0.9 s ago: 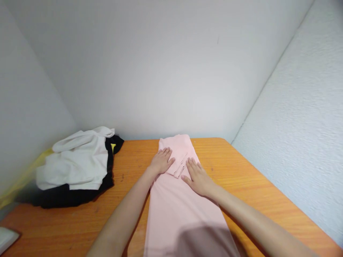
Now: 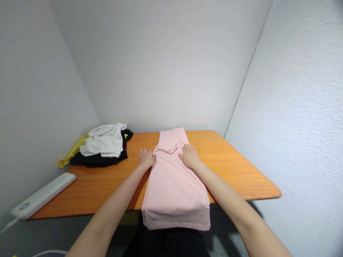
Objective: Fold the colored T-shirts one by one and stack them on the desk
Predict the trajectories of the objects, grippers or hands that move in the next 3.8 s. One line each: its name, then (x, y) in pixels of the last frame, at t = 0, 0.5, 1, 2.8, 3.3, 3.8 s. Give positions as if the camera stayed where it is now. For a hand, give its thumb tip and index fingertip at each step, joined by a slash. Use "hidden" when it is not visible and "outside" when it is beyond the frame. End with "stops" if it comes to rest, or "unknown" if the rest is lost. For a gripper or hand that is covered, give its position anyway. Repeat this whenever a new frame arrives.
pink T-shirt: (174, 178) (175, 179) (176, 178) (173, 193) (173, 186) (172, 178)
left hand: (155, 155)/(151, 155) (153, 156)/(153, 153) (141, 208)/(143, 205) (147, 245)/(148, 229) unknown
right hand: (179, 154)/(183, 147) (184, 160)/(186, 152) (202, 174)/(200, 174) (179, 171)/(182, 159) (182, 182)/(179, 169) (221, 206)/(206, 194)

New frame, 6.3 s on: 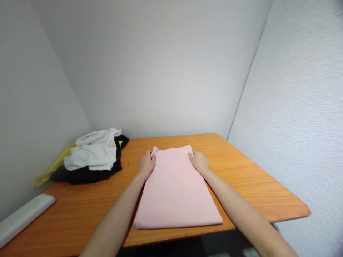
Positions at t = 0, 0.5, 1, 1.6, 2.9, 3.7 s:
pink T-shirt: (176, 186) (179, 186) (175, 191) (175, 197) (185, 187) (255, 170)
left hand: (153, 155)/(152, 155) (177, 171)/(172, 159) (176, 171)/(172, 160) (176, 175)/(170, 164) (165, 158)/(160, 160) (222, 136)/(214, 136)
right hand: (190, 154)/(192, 157) (190, 156)/(194, 152) (174, 174)/(181, 160) (174, 188)/(178, 171) (201, 195)/(216, 193) (286, 179)/(292, 179)

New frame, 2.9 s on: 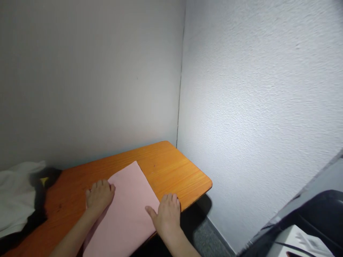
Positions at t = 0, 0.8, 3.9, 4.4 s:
pink T-shirt: (126, 211) (180, 172) (171, 174) (171, 174)
white T-shirt: (16, 198) (16, 198) (79, 222) (90, 224)
left hand: (112, 185)/(107, 187) (162, 149)/(158, 150) (45, 197)/(78, 188) (85, 230)/(91, 230)
right hand: (146, 208)/(160, 200) (198, 171)/(202, 169) unknown

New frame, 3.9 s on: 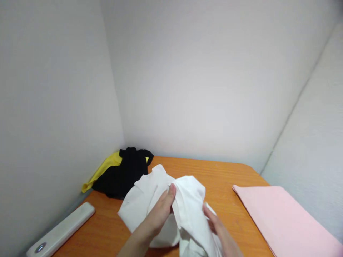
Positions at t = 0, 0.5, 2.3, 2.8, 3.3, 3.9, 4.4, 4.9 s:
white T-shirt: (171, 211) (178, 215) (232, 148) (229, 182) (247, 213) (184, 203) (187, 201) (187, 201)
left hand: (172, 183)/(183, 185) (188, 233)/(187, 233) (135, 83)/(122, 84) (115, 63)/(114, 74) (163, 121)/(156, 123) (141, 175)/(139, 165) (125, 169)/(136, 162) (152, 170)/(155, 162)

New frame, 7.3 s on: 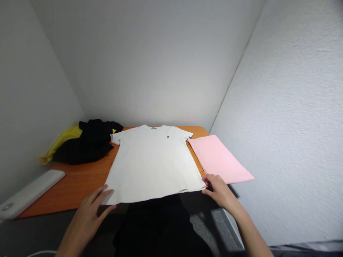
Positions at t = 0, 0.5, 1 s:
left hand: (113, 204)/(112, 191) (97, 203)/(101, 198) (93, 206)/(98, 200)
right hand: (205, 188)/(204, 183) (212, 182)/(209, 180) (208, 189)/(206, 189)

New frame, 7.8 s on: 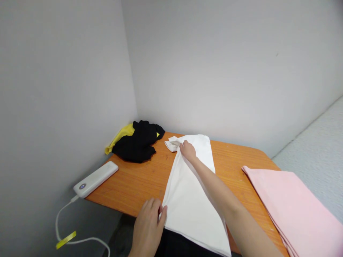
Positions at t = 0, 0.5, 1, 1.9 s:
white T-shirt: (190, 191) (190, 189) (191, 187) (187, 181)
left hand: (165, 207)/(163, 216) (162, 208)/(162, 213) (168, 206)/(169, 203) unknown
right hand: (181, 144)/(183, 145) (185, 146)/(183, 145) (191, 152)/(196, 146) (178, 152)/(187, 143)

